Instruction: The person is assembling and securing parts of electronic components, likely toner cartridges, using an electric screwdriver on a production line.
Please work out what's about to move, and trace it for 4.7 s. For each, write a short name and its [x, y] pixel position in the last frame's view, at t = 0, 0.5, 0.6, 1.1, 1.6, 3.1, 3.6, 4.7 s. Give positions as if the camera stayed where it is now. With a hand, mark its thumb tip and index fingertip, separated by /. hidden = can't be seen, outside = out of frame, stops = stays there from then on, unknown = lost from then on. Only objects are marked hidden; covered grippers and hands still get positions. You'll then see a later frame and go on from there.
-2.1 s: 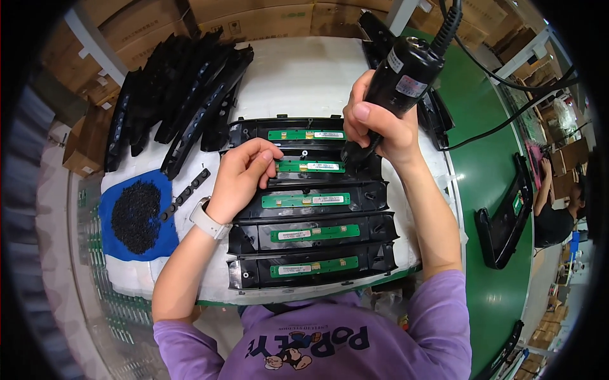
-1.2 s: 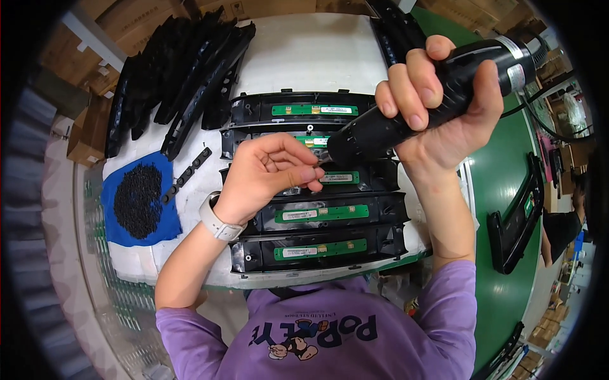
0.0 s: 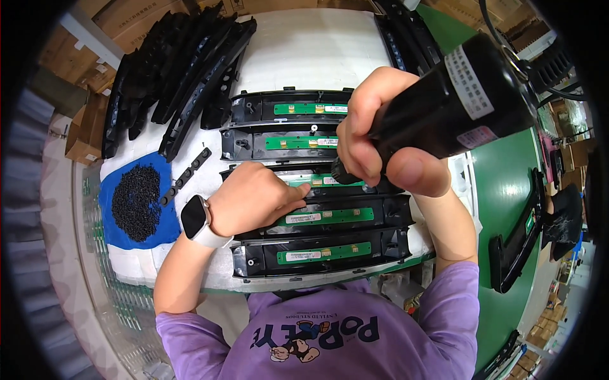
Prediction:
black corded electric screwdriver: [438, 112] [450, 123] [456, 122] [478, 126] [479, 125] [385, 82] [364, 84] [410, 117]
left hand: [302, 204]/[301, 192] [302, 203]/[300, 194] [307, 199]/[304, 192] [314, 187]/[309, 180] [301, 188]/[308, 182] [289, 183]/[289, 177] [289, 185]/[287, 180] [309, 187]/[304, 184]
right hand: [401, 168]/[360, 106] [418, 185]/[367, 111] [430, 192]/[369, 110] [445, 194]/[379, 107] [445, 202]/[379, 106] [362, 147]/[351, 129] [341, 159]/[328, 128] [360, 163]/[350, 125]

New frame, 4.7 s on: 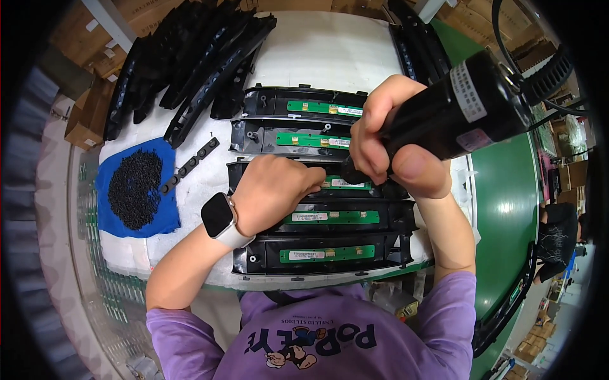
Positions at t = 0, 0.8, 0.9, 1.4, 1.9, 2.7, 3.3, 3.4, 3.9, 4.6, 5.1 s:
black corded electric screwdriver: [433, 119] [427, 102] [470, 92] [448, 126] [519, 125] [527, 128] [497, 106] [498, 103] [405, 78] [382, 84] [352, 93]
left hand: [316, 187]/[311, 183] [314, 185]/[308, 179] [302, 169]/[293, 173] [285, 151]/[317, 161] [295, 159]/[300, 167] [293, 163]/[295, 166] [297, 175]/[292, 171] [317, 183]/[308, 167] [282, 197]/[279, 183] [280, 195]/[282, 185] [282, 197]/[279, 188]
right hand: [385, 159]/[374, 123] [382, 118]/[376, 112] [446, 101]/[417, 109] [442, 174]/[405, 140] [532, 153]/[489, 131] [545, 142]/[502, 121] [509, 99]/[463, 91] [500, 82]/[463, 78] [365, 87]/[336, 77] [319, 112]/[318, 94] [281, 143]/[298, 118]

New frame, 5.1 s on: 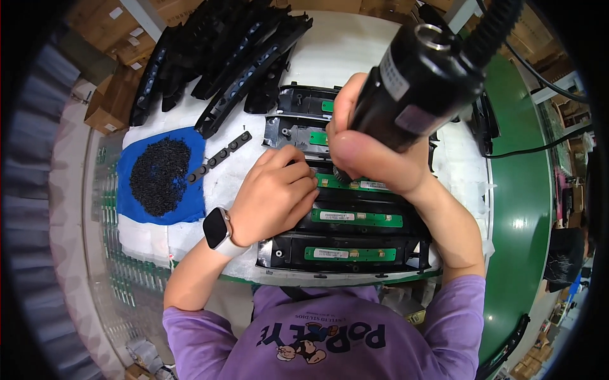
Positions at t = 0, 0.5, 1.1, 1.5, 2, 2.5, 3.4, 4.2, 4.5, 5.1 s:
black corded electric screwdriver: [398, 103] [498, 130] [500, 141] [506, 139] [495, 136] [481, 135] [418, 115] [326, 121] [323, 125] [490, 107]
left hand: [313, 194]/[311, 186] [155, 168]/[147, 166] [152, 166]/[149, 165] [195, 134]/[209, 129] [319, 155]/[331, 169] [328, 184]/[332, 172] [306, 163]/[311, 148] [285, 140]/[290, 130] [278, 135]/[289, 126] [295, 179]/[293, 168]
right hand: [331, 142]/[345, 120] [526, 148]/[472, 89] [500, 160]/[445, 102] [548, 155]/[470, 83] [589, 164]/[533, 68] [561, 148]/[489, 71] [502, 72]/[431, 40] [266, 171]/[284, 136] [266, 179]/[278, 141] [492, 96]/[453, 103]

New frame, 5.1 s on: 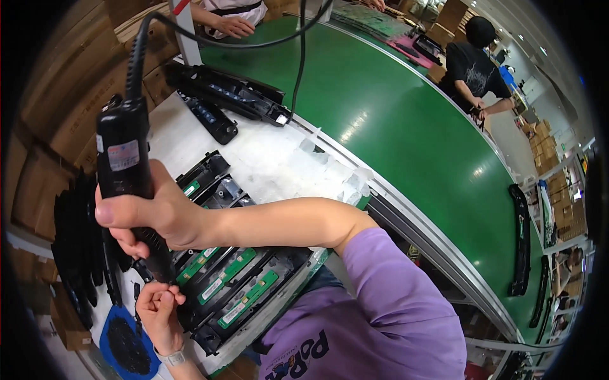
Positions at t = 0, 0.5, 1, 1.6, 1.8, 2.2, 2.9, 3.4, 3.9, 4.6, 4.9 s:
black corded electric screwdriver: [129, 185] [125, 195] [148, 197] [179, 166] [185, 172] [194, 188] [233, 166] [219, 205] [183, 248] [192, 265] [197, 271]
left hand: [167, 292]/[163, 286] [169, 295]/[164, 293] [163, 285]/[163, 272] [152, 282]/[159, 273] [154, 280]/[156, 268] [154, 282]/[171, 277] [176, 283]/[183, 280] [194, 294]/[187, 288] [224, 300]/[210, 282] [220, 292]/[218, 284] [219, 290]/[218, 284]
right hand: [100, 211]/[114, 220] [97, 221]/[111, 228] [128, 151]/[114, 183] [168, 199]/[172, 182] [173, 222]/[181, 197] [180, 237]/[185, 212] [304, 147]/[260, 154] [238, 163]/[201, 170] [183, 247]/[165, 227] [213, 310]/[187, 269] [215, 313]/[192, 280]

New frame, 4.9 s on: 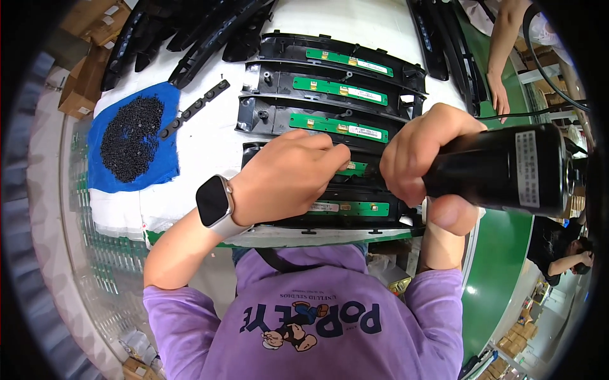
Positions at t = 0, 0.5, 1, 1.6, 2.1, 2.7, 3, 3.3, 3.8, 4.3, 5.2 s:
black corded electric screwdriver: [476, 169] [463, 191] [521, 189] [485, 177] [478, 157] [484, 150] [490, 153] [505, 157] [530, 177] [526, 183] [524, 184]
left hand: [326, 173]/[335, 167] [323, 173]/[333, 162] [139, 132]/[125, 125] [129, 122]/[125, 125] [131, 116]/[127, 120] [164, 91]/[165, 93] [223, 83]/[219, 85] [307, 105]/[290, 102] [327, 159]/[313, 153] [332, 173]/[318, 170] [333, 179]/[322, 173]
right hand: [420, 217]/[420, 157] [404, 244]/[412, 186] [498, 250]/[473, 178] [446, 242]/[430, 168] [434, 208]/[424, 148] [442, 193]/[432, 138] [453, 193]/[437, 136] [475, 196]/[456, 137] [535, 215]/[502, 152] [540, 223]/[529, 165] [543, 223]/[527, 167]

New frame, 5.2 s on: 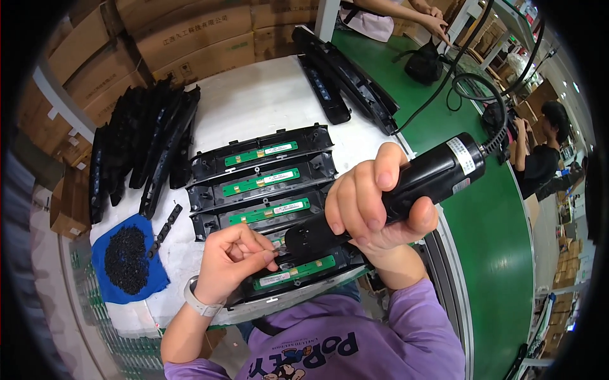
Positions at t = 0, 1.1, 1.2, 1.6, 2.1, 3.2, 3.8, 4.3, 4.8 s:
black corded electric screwdriver: [390, 198] [390, 210] [387, 209] [375, 201] [375, 203] [382, 193] stops
left hand: [269, 256]/[258, 256] [262, 246]/[259, 242] [260, 245]/[257, 241] [261, 244]/[261, 239] [257, 238]/[255, 241] [263, 248]/[261, 244] [266, 252]/[263, 248] [270, 257]/[265, 254] [273, 261]/[267, 257]
right hand: [437, 215]/[388, 180] [392, 260]/[370, 201] [389, 257]/[368, 199] [366, 250]/[347, 197] [328, 242]/[331, 219] [415, 185]/[367, 166] [416, 181]/[362, 166] [407, 181]/[354, 167] [400, 181]/[348, 170]

